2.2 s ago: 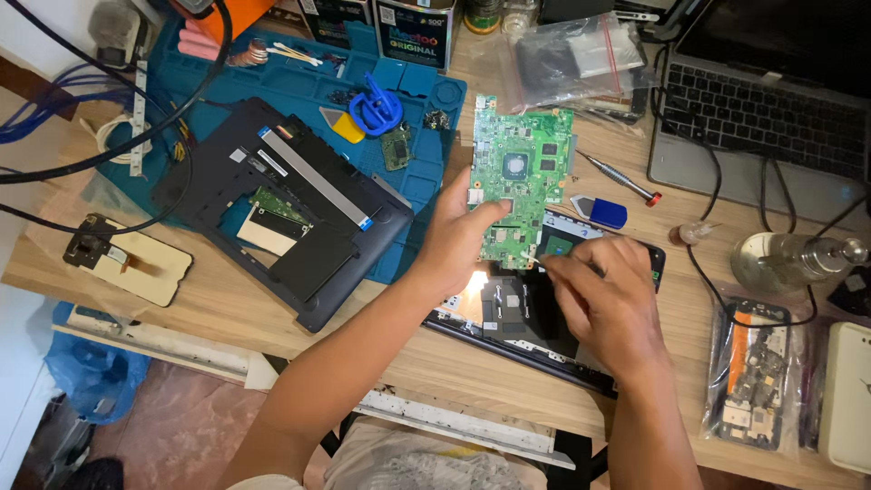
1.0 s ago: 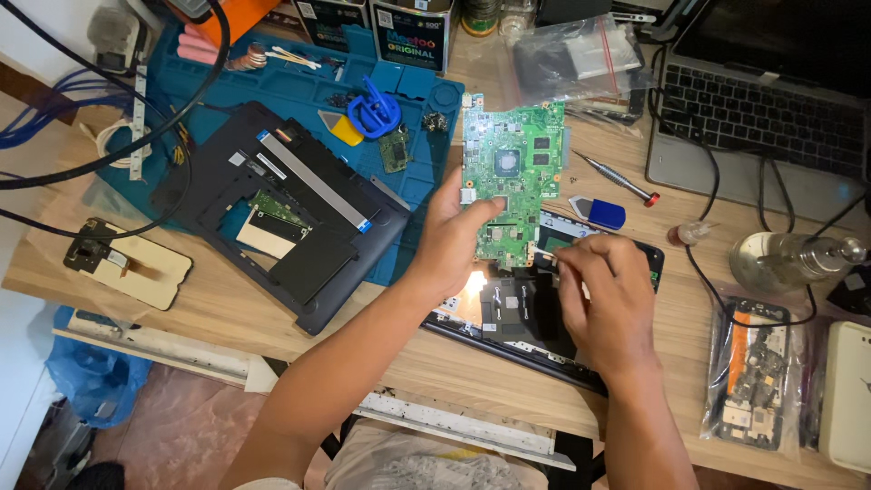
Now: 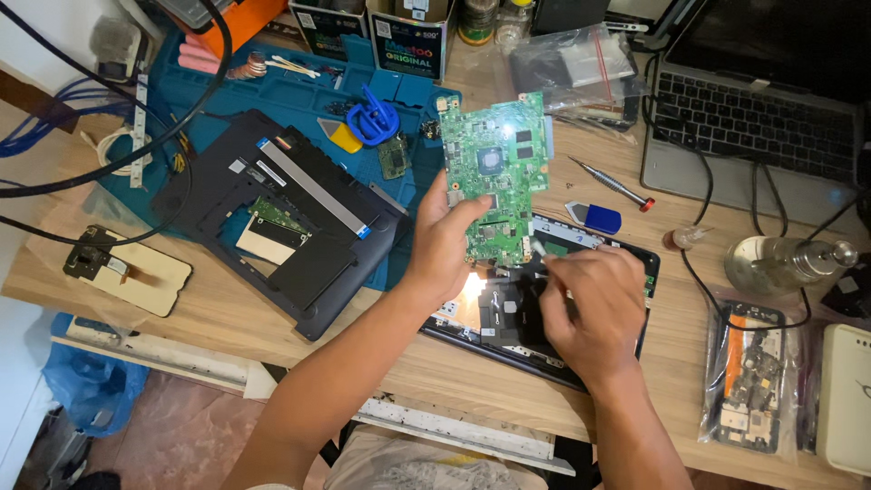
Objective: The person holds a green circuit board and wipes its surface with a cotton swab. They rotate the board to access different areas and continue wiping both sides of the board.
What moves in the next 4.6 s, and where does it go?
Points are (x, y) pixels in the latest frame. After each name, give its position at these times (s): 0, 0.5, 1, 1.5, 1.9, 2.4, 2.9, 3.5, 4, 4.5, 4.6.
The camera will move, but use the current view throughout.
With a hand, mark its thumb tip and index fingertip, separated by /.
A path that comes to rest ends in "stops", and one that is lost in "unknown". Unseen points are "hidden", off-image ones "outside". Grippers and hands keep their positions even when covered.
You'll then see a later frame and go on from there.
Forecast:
green circuit board: (494, 176) (523, 196) (528, 204) (527, 204) (534, 215) (543, 224) stops
left hand: (492, 200)/(454, 162) (505, 220)/(496, 173) (516, 223)/(485, 183) (507, 218)/(483, 188) (494, 192)/(489, 191) (505, 198)/(499, 197) stops
right hand: (555, 270)/(545, 268) (569, 264)/(557, 265) (571, 268)/(561, 272) (575, 265)/(568, 266) (559, 261)/(551, 263) (559, 258)/(548, 267) (561, 264)/(543, 272) (569, 261)/(553, 268) (580, 260)/(560, 243) (556, 271)/(561, 273) (554, 264)/(550, 269)

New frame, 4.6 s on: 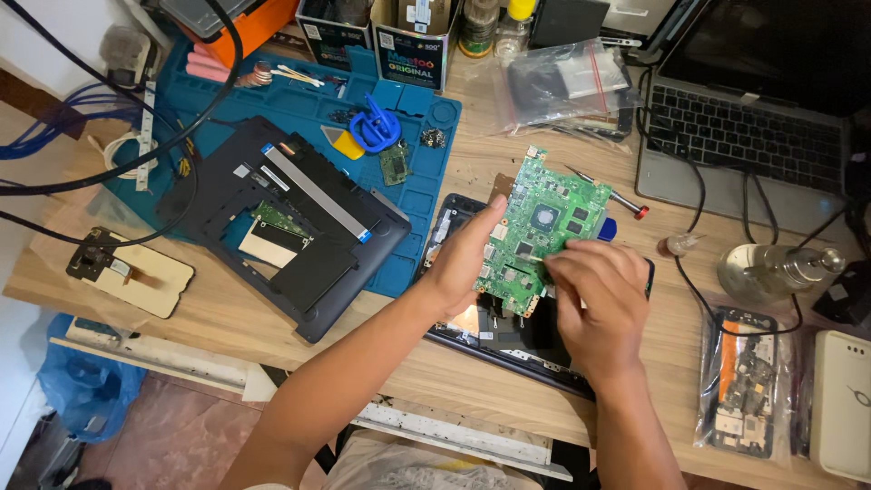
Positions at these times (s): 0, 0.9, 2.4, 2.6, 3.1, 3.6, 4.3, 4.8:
cotton swab: (547, 263) (542, 256) (529, 263) (536, 262) (532, 261) (534, 260) (548, 253) (545, 257)

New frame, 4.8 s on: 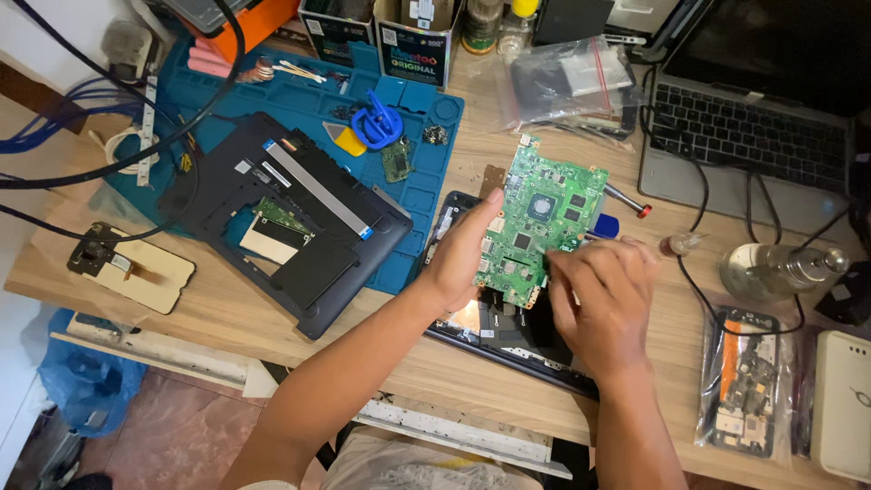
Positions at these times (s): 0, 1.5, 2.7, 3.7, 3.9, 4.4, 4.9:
green circuit board: (538, 220) (545, 231) (545, 251) (534, 244) (544, 245) (541, 240) (539, 234)
cotton swab: (548, 255) (552, 250) (543, 261) outside outside (867, 286) outside
left hand: (500, 192)/(497, 193) (510, 205)/(508, 206) (531, 220)/(540, 219) (495, 218)/(491, 210) (505, 218)/(498, 210) (506, 211)/(497, 210) (501, 209)/(493, 206)
right hand: (556, 258)/(553, 264) (575, 259)/(560, 263) (573, 263)/(551, 267) outside outside (864, 300)/(868, 290) outside

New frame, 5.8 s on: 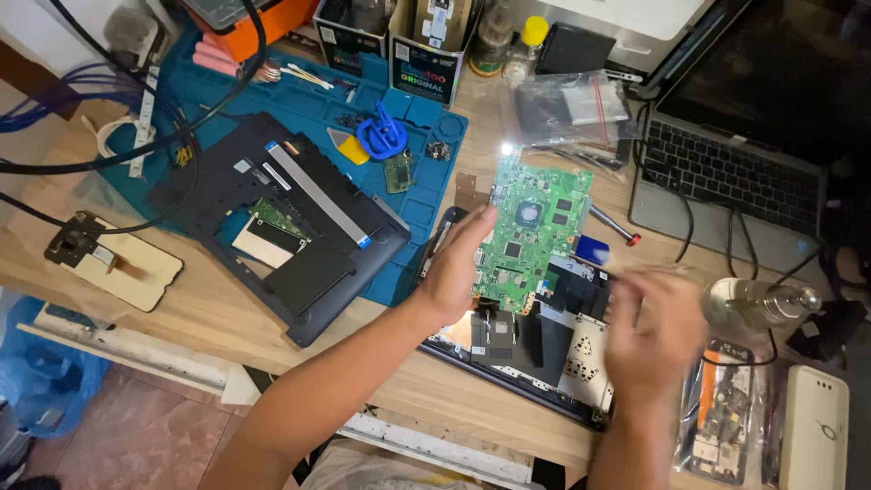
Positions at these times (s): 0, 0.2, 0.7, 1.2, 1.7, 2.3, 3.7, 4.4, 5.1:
cotton swab: (610, 275) (544, 268) (534, 263) (529, 263) (527, 261) (531, 261) (524, 265) (512, 264) (529, 261)
left hand: (486, 220)/(489, 206) (492, 226)/(501, 218) (493, 233)/(507, 219) (495, 233)/(509, 218) (497, 233)/(505, 215) (492, 231)/(503, 218) (479, 213)/(477, 205) (482, 215)/(479, 207) (491, 212)/(494, 212)
right hand: (626, 292)/(626, 281) (558, 279)/(549, 276) (549, 273)/(540, 272) (544, 271)/(535, 274) (541, 268)/(535, 276) (551, 268)/(541, 276) (536, 273)/(531, 276) (527, 266)/(521, 276) (556, 267)/(539, 272)

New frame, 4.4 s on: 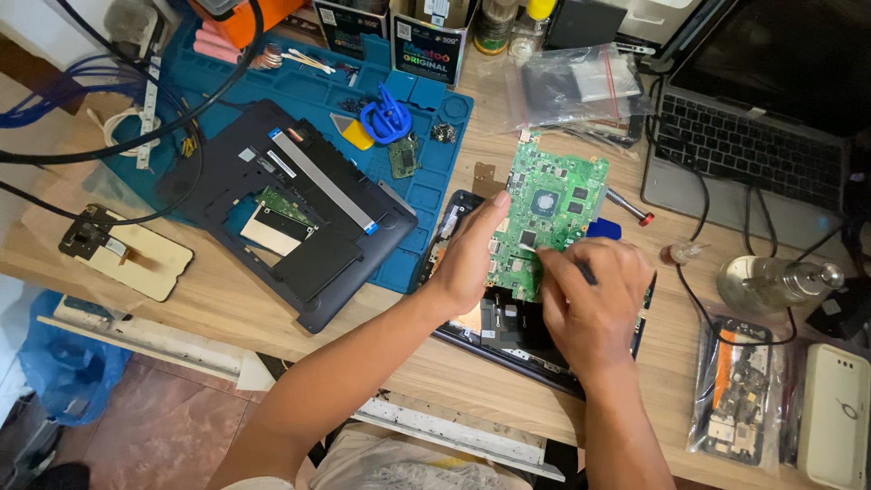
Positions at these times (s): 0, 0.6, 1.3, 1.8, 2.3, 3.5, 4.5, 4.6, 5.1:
green circuit board: (542, 219) (545, 231) (548, 256) (547, 256) (550, 233) (549, 233) (547, 231) (548, 232) (553, 237)
cotton swab: (536, 252) (554, 249) (539, 263) (536, 268) (545, 252) (546, 259) (546, 262) (547, 261) (545, 253)
left hand: (506, 201)/(502, 194) (516, 198)/(517, 199) (531, 215)/(549, 214) (538, 209)/(544, 213) (515, 201)/(515, 200) (514, 195)/(507, 198) (513, 191)/(507, 194) (514, 194)/(509, 197) (523, 197)/(517, 203)
right hand: (552, 255)/(546, 265) (582, 255)/(564, 261) (568, 260)/(546, 268) (568, 266)/(541, 272) (566, 263)/(550, 265) stops

